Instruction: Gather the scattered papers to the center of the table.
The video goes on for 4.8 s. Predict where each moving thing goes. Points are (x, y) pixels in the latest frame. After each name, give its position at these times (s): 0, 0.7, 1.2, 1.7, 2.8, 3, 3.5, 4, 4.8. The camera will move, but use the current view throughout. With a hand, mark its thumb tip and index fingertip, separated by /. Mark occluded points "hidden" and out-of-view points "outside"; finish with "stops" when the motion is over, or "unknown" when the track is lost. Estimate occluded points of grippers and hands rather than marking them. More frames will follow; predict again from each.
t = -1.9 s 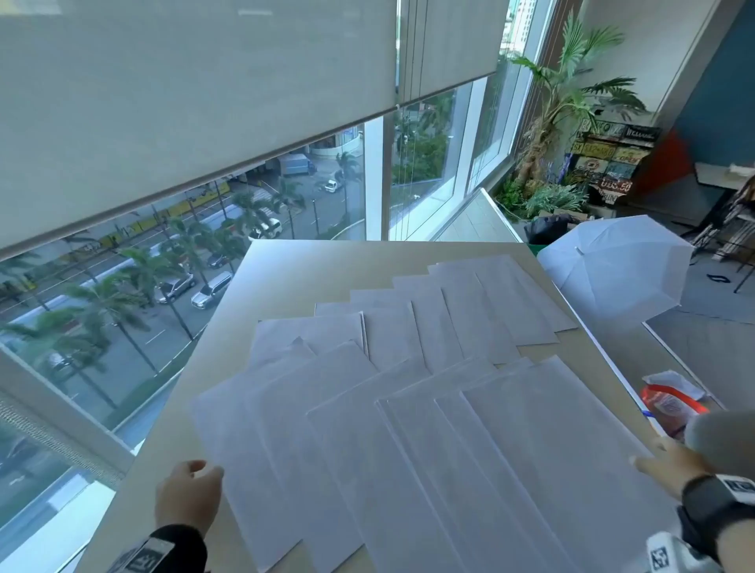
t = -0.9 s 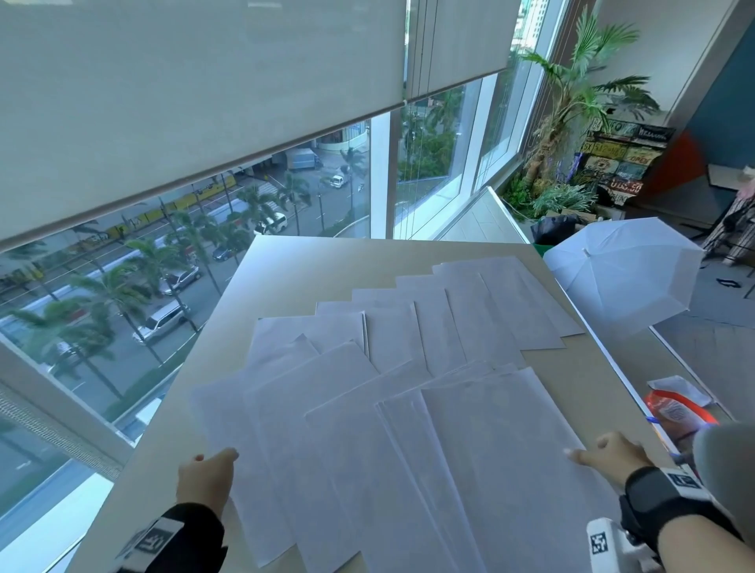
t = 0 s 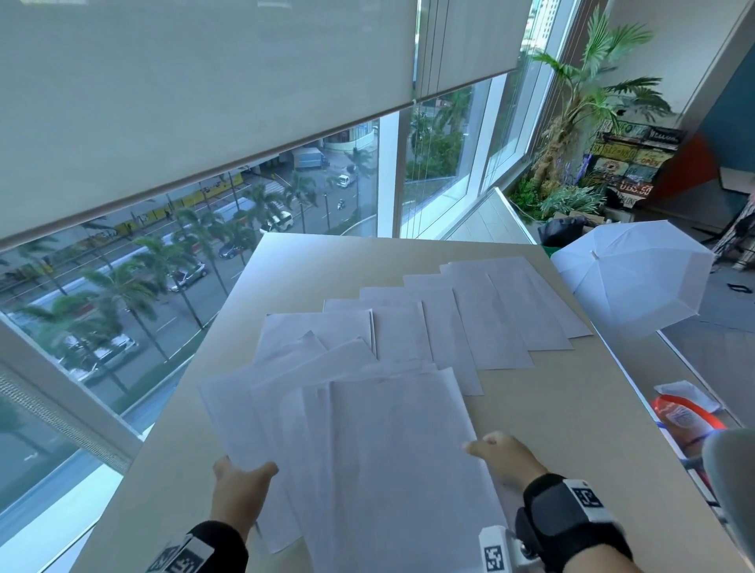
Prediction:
white paper sheets: (377, 437) (345, 440) (340, 441) (335, 394) (362, 371) (362, 372) (363, 396) (375, 445) (387, 444)
left hand: (278, 466)/(245, 456) (282, 473)/(255, 463) (281, 511)/(285, 472) (269, 450)/(265, 413) (296, 417)/(246, 418) (292, 419)/(265, 419) (289, 444)/(270, 439) (281, 517)/(258, 506) (304, 460)/(288, 448)
right hand: (465, 444)/(495, 449) (404, 461)/(403, 456) (397, 449)/(411, 451) (396, 405)/(392, 397) (463, 370)/(492, 341) (465, 375)/(493, 345) (463, 419)/(490, 381) (457, 521)/(494, 461) (559, 433)/(613, 434)

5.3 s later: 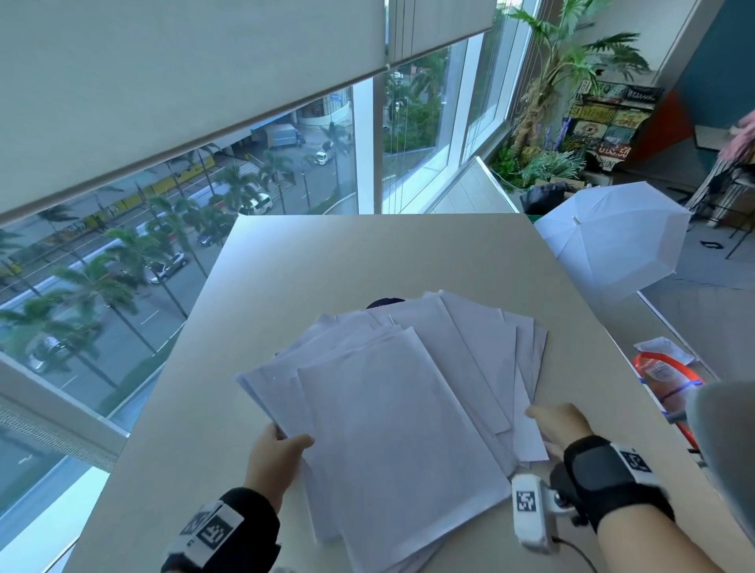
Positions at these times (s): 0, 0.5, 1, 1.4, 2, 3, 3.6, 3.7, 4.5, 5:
white paper sheets: (395, 419) (405, 415) (423, 419) (415, 438) (418, 453) (395, 455) (383, 452) (382, 449) (378, 462) (379, 464)
left hand: (316, 440)/(311, 429) (344, 414)/(324, 396) (344, 439)/(325, 405) (315, 475)/(315, 432) (337, 468)/(331, 433) (325, 454)/(317, 431) (336, 452)/(323, 438) (338, 449)/(322, 428) (324, 437)/(307, 436) (329, 448)/(318, 434)
right hand: (521, 416)/(531, 427) (493, 393)/(512, 396) (510, 449)/(512, 429) (528, 431)/(532, 418) (524, 424)/(537, 422) (453, 426)/(471, 402) (443, 426)/(452, 433) (451, 425)/(465, 429) (429, 429)/(436, 401) (412, 426)/(440, 406)

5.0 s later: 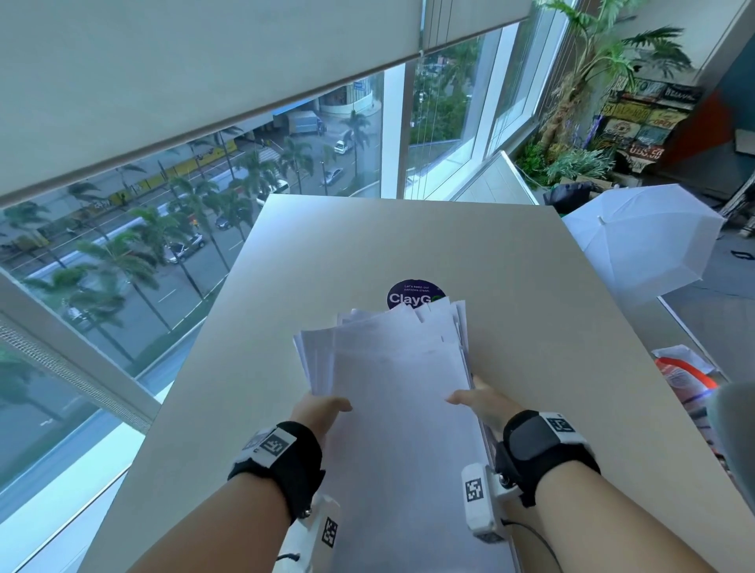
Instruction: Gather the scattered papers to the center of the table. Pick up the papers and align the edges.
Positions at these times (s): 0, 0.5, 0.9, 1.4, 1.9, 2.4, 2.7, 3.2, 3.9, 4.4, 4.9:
white paper sheets: (401, 431) (399, 443) (400, 427) (400, 302) (398, 295) (393, 297) (393, 295) (394, 293) (397, 311) (408, 303) (410, 303)
left hand: (356, 411)/(343, 401) (363, 427)/(330, 422) (351, 408)/(339, 399) (346, 326)/(333, 306) (344, 309)/(337, 299) (339, 308)/(330, 278) (341, 295)/(339, 284) (337, 285)/(328, 254) (337, 292)/(335, 267) (358, 312)/(352, 291) (358, 298)/(349, 278)
right hand: (435, 397)/(461, 383) (449, 420)/(464, 415) (462, 407)/(463, 395) (449, 325)/(461, 306) (457, 309)/(462, 303) (449, 305)/(467, 275) (450, 289)/(460, 272) (498, 260)/(482, 239) (524, 254)/(478, 257) (492, 297)/(441, 310) (529, 251)/(473, 267)

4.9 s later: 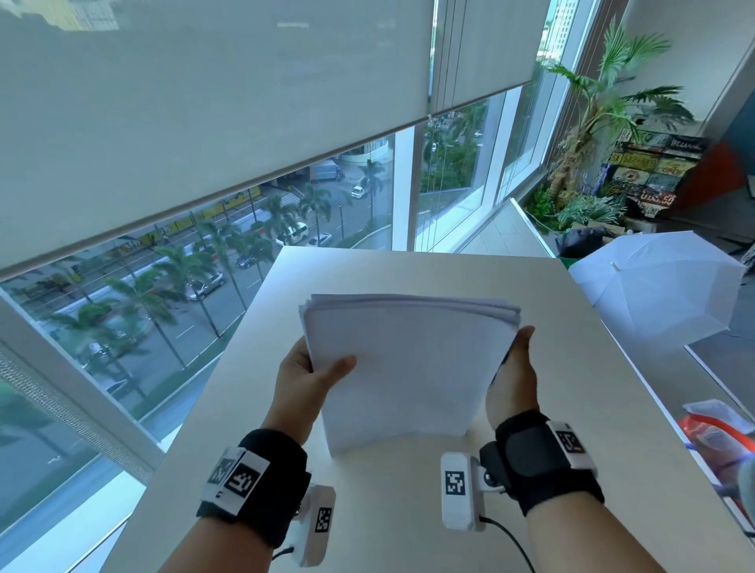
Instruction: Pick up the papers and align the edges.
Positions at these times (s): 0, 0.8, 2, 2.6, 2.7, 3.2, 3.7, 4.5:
white paper sheets: (407, 369) (404, 366) (389, 336) (420, 308) (420, 322) (399, 349) (395, 393) (398, 386)
left hand: (354, 364)/(348, 341) (361, 371)/(356, 340) (356, 318)/(346, 307) (334, 344)/(344, 321) (345, 340)/(346, 334) (327, 361)/(330, 361) (327, 382)/(318, 358) (330, 385)/(328, 364)
right hand: (525, 319)/(470, 333) (510, 353)/(463, 351) (430, 294)/(436, 304) (507, 292)/(512, 287) (501, 306)/(505, 307) (466, 365)/(465, 358) (465, 381)/(479, 352) (470, 383)/(475, 358)

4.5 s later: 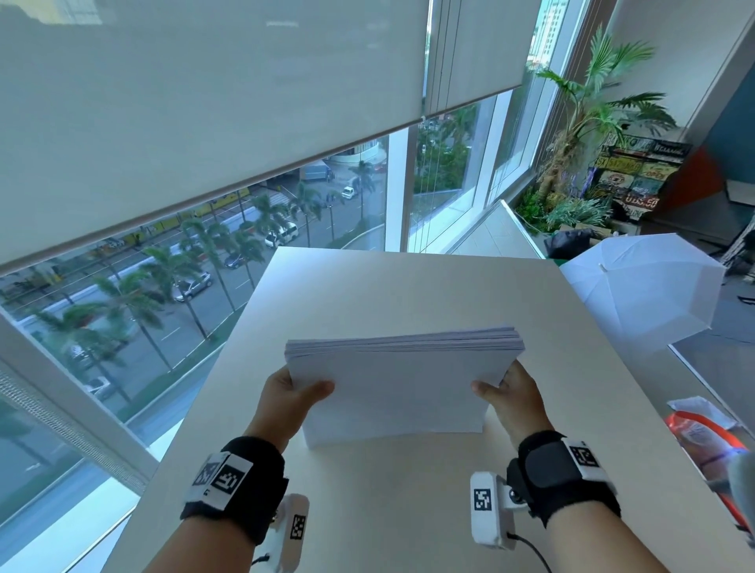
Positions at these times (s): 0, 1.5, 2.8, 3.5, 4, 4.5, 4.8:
white paper sheets: (401, 388) (384, 411) (406, 379) (404, 379) (406, 381) (401, 379) (402, 351)
left hand: (333, 388)/(330, 366) (322, 379)/(329, 370) (361, 368)/(351, 339) (349, 333)/(346, 306) (354, 343)/(297, 273) (359, 404)/(359, 389) (361, 388)/(366, 386)
right hand: (471, 384)/(477, 359) (498, 358)/(498, 332) (450, 383)/(462, 346) (470, 335)/(460, 312) (471, 340)/(510, 281) (440, 385)/(441, 376) (445, 365)/(442, 362)

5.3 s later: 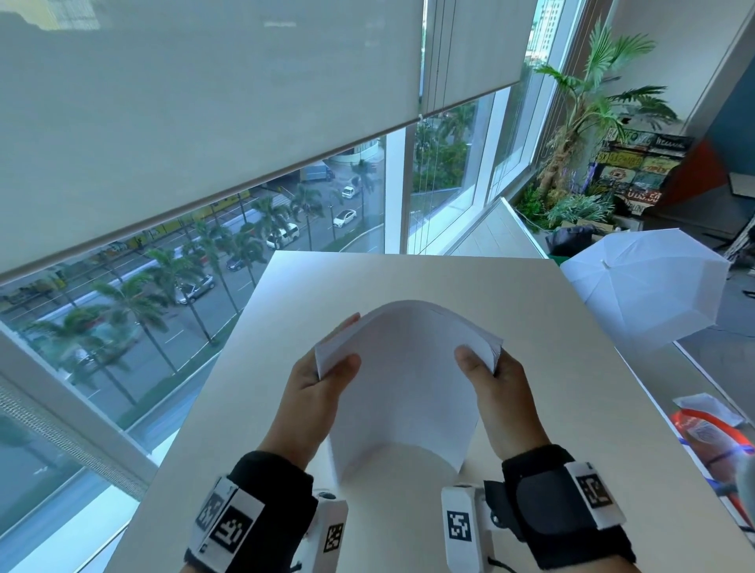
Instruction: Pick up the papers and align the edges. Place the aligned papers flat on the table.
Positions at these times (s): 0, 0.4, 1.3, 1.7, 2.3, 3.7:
white paper sheets: (405, 378) (403, 379) (408, 376) (405, 380) (407, 353) (416, 374)
left hand: (358, 362)/(364, 331) (349, 335)/(372, 319) (363, 438)/(362, 440) (359, 418)/(352, 413) (344, 432)/(353, 414) (363, 417)/(361, 408)
right hand: (450, 344)/(447, 339) (475, 327)/(454, 307) (441, 426)/(438, 421) (448, 415)/(448, 401) (468, 420)/(475, 405) (483, 413)/(483, 407)

